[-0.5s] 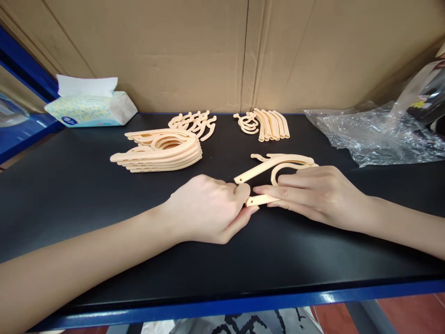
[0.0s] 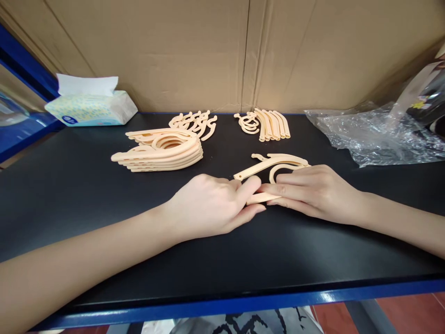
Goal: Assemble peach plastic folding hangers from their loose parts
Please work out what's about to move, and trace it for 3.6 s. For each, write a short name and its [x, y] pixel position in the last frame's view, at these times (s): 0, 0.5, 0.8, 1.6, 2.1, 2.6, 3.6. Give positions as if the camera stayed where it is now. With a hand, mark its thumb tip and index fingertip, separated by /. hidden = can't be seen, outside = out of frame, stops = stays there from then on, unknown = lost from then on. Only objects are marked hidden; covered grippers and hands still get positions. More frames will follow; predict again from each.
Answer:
peach folding hanger body with hook: [278, 170] [273, 176] [275, 178] [291, 176] [288, 178] [287, 180] [280, 177]
peach hanger end piece: hidden hidden hidden [250, 191] [254, 196] [263, 204] hidden
left hand: [257, 202]/[244, 198] [257, 206]/[238, 208] [256, 210]/[238, 211] [240, 193]/[260, 204] [252, 193]/[266, 170] [255, 203]/[273, 195] [247, 187]/[257, 186]
right hand: [274, 201]/[258, 188] [282, 173]/[276, 168] [280, 167]/[281, 162] [294, 153]/[291, 144] [294, 158]/[285, 144] [291, 158]/[276, 144] [281, 170]/[270, 159]

